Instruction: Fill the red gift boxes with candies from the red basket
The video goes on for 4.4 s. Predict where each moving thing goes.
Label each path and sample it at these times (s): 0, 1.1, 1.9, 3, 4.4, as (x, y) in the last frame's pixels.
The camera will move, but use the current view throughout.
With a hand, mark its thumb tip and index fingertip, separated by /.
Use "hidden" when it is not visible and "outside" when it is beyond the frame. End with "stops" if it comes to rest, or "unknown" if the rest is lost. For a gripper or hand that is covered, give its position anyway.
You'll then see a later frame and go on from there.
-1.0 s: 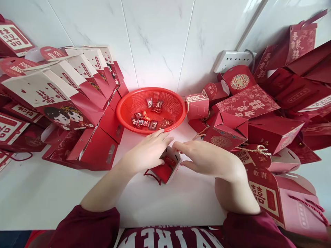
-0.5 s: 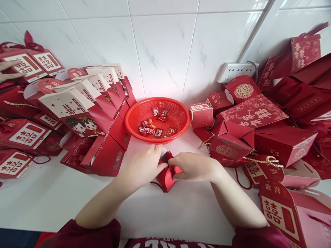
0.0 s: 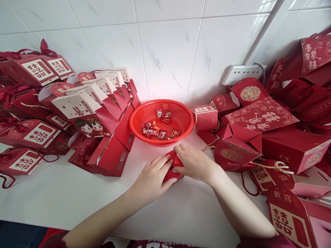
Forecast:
small red gift box with cord handle: (172, 167) (145, 177) (166, 170) (55, 134) (82, 131)
left hand: (175, 179)/(174, 163) (129, 196)/(131, 167) (170, 191)/(164, 162) (64, 133)/(48, 120) (132, 150)/(136, 130)
right hand: (178, 166)/(177, 158) (190, 157)/(187, 148) (175, 167)/(172, 163) (187, 153)/(185, 151) (212, 138)/(211, 131)

